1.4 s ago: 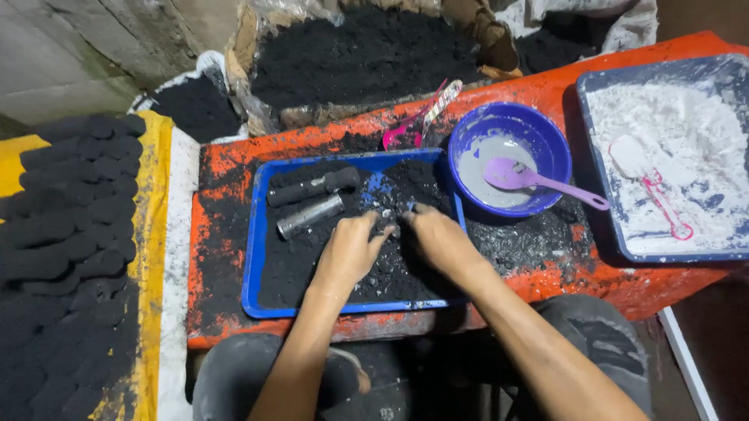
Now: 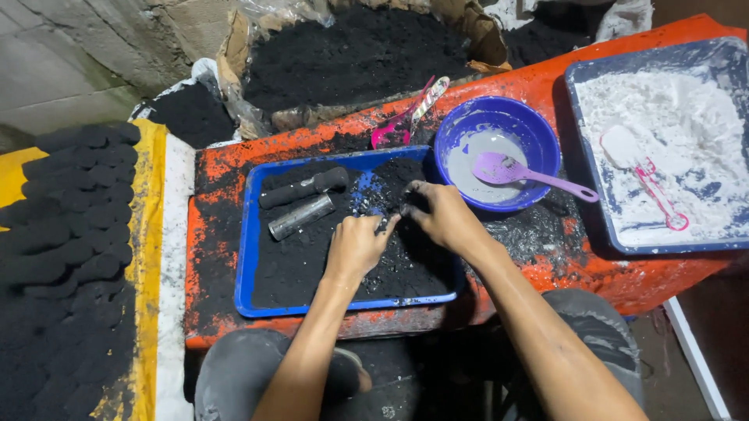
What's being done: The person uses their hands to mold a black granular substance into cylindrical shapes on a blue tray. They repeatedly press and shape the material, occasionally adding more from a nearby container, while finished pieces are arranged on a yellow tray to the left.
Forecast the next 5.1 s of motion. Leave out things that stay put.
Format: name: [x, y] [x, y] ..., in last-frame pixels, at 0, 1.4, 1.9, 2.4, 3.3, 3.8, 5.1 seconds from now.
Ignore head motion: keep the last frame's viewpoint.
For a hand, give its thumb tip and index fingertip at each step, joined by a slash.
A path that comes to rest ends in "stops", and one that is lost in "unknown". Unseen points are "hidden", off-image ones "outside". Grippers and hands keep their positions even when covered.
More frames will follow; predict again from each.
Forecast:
black charcoal mixture: [403, 229] [392, 229] [378, 234] [362, 225] [383, 230] [384, 229] [382, 220]
left hand: [394, 220]/[376, 240] [380, 217]/[369, 217] [372, 250]/[362, 221] [358, 237]/[341, 213] [375, 220]/[362, 227] [405, 237]/[391, 207] [368, 234]/[365, 210]
right hand: [412, 208]/[409, 183] [401, 218]/[406, 210] [390, 276]/[383, 211] [373, 226]/[369, 202] [393, 285]/[377, 203] [381, 255]/[376, 243] [391, 221]/[394, 219]

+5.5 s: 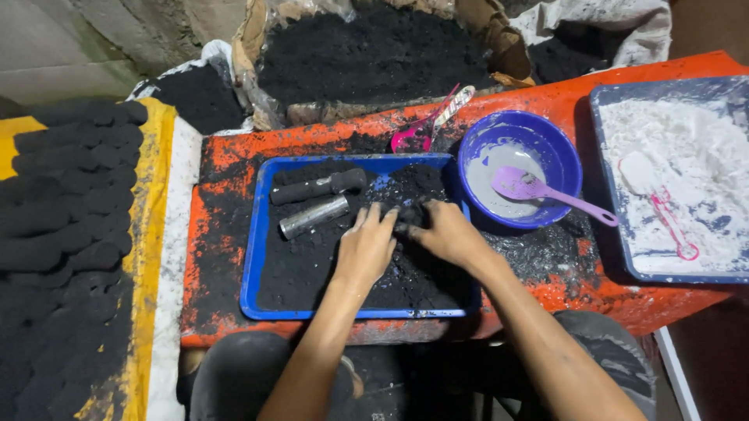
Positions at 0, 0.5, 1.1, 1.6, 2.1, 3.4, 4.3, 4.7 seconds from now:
left hand: [392, 242]/[394, 211] [386, 231]/[378, 219] [403, 213]/[393, 227] [392, 228]/[390, 221] [390, 220]/[384, 216] [389, 234]/[383, 214] [382, 263]/[382, 230] [400, 262]/[388, 229]
right hand: [406, 226]/[414, 216] [423, 230]/[431, 221] [426, 222]/[432, 221] [426, 220]/[431, 217] [417, 286]/[413, 210] [426, 219]/[433, 228] [417, 217]/[424, 200] [415, 217]/[420, 203]

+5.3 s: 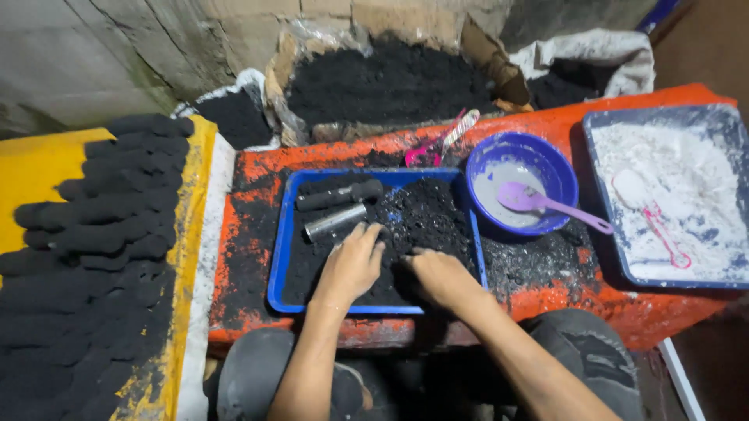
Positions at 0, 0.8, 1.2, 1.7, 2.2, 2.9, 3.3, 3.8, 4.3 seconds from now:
black charcoal mixture: [405, 246] [437, 233] [431, 230] [437, 230] [432, 236] [443, 208] [433, 224] [426, 238] [404, 232]
left hand: [384, 245]/[381, 225] [411, 250]/[408, 229] [413, 239]/[404, 222] [429, 236]/[417, 213] [412, 238]/[399, 233] [429, 239]/[429, 226] [402, 233]/[406, 224] [414, 244]/[401, 225] [405, 229]/[388, 207]
right hand: [417, 285]/[412, 269] [455, 227]/[456, 214] [449, 223]/[449, 223] [451, 228]/[451, 227] [447, 228]/[453, 232] [452, 207]/[453, 185] [454, 215]/[454, 201] [436, 254]/[434, 219] [406, 238]/[407, 217]

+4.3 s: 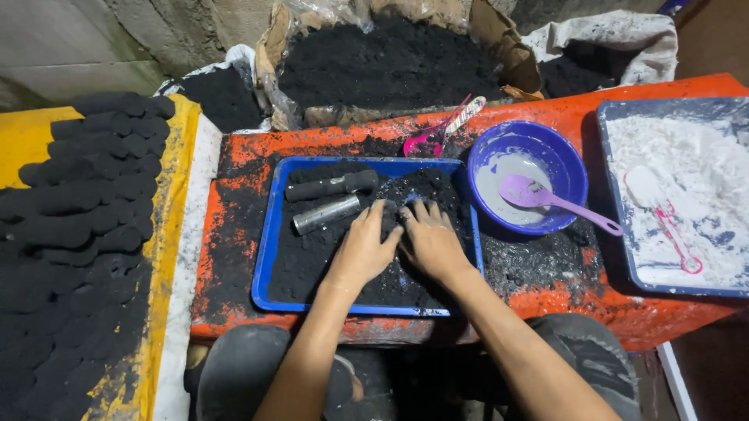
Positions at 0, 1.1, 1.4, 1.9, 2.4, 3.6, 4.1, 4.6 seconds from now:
black charcoal mixture: [398, 229] [409, 232] [429, 233] [426, 228] [428, 227] [401, 232] [404, 227] [421, 233]
left hand: [399, 227]/[382, 202] [403, 238]/[392, 207] [428, 263]/[422, 226] [394, 245]/[416, 210] [413, 245]/[420, 210] [406, 237]/[399, 212] [403, 228]/[391, 204] [435, 273]/[406, 207]
right hand: [401, 235]/[402, 212] [417, 216]/[423, 219] [435, 219]/[442, 212] [436, 220]/[438, 203] [431, 222]/[434, 207] [403, 240]/[406, 195] [411, 234]/[413, 234] [431, 225]/[436, 212]

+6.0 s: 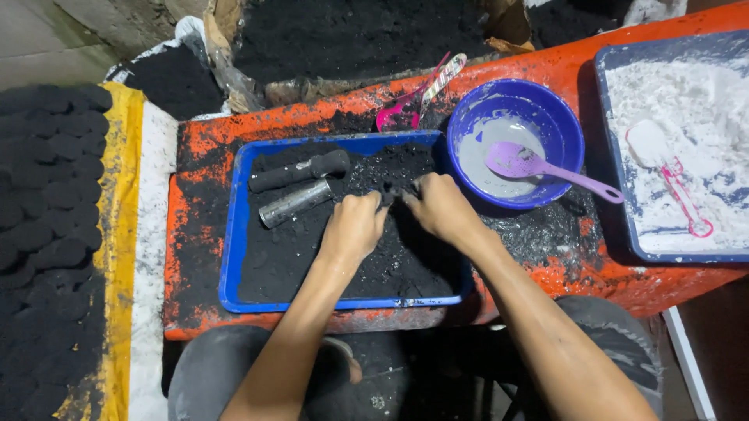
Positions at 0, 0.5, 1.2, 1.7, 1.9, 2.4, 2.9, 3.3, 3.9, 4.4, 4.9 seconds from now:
black charcoal mixture: [396, 213] [396, 212] [398, 215] [400, 213] [398, 216] [372, 222] [383, 228] [391, 219] [398, 222] [395, 219] [393, 219]
left hand: [383, 213]/[376, 203] [371, 215]/[372, 206] [373, 210]/[372, 203] [377, 212]/[374, 209] [377, 218]/[378, 209] [380, 225]/[365, 212] [371, 243]/[354, 242] [379, 241]/[373, 217] [388, 222]/[373, 233] [370, 227]/[367, 214] [404, 256]/[375, 187]
right hand: [406, 201]/[414, 201] [414, 197]/[422, 188] [417, 191]/[424, 186] [411, 180]/[417, 183] [412, 189]/[430, 202] [378, 247]/[370, 192] [400, 200]/[407, 205] [411, 200]/[416, 186] [406, 202]/[412, 197] [412, 197]/[417, 192] [402, 197]/[406, 188]

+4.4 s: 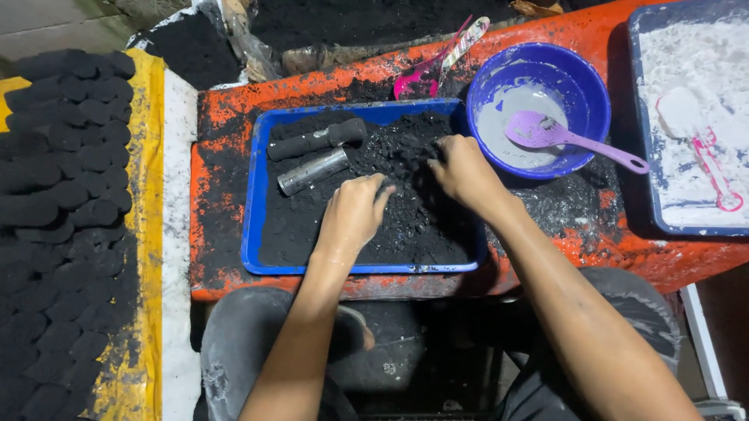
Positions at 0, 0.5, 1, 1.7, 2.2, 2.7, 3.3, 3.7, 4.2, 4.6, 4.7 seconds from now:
black charcoal mixture: [412, 187] [410, 185] [396, 183] [393, 181] [399, 176] [389, 178] [402, 186] [405, 183] stops
left hand: [387, 193]/[384, 181] [420, 222]/[392, 153] [384, 196]/[385, 164] [405, 236]/[387, 152] [383, 185]/[385, 160] [377, 156]/[370, 149] [402, 220]/[393, 162] [388, 187]/[384, 170] [402, 220]/[393, 171] [382, 226]/[385, 178] [385, 222]/[390, 181]
right hand: [429, 165]/[434, 160] [419, 163]/[423, 155] [417, 203]/[407, 168] [409, 222]/[396, 151] [406, 170]/[406, 158] [380, 235]/[377, 168] [413, 214]/[406, 163] [419, 183]/[417, 167] [430, 212]/[411, 172] [428, 182]/[431, 167] [427, 195]/[422, 158]

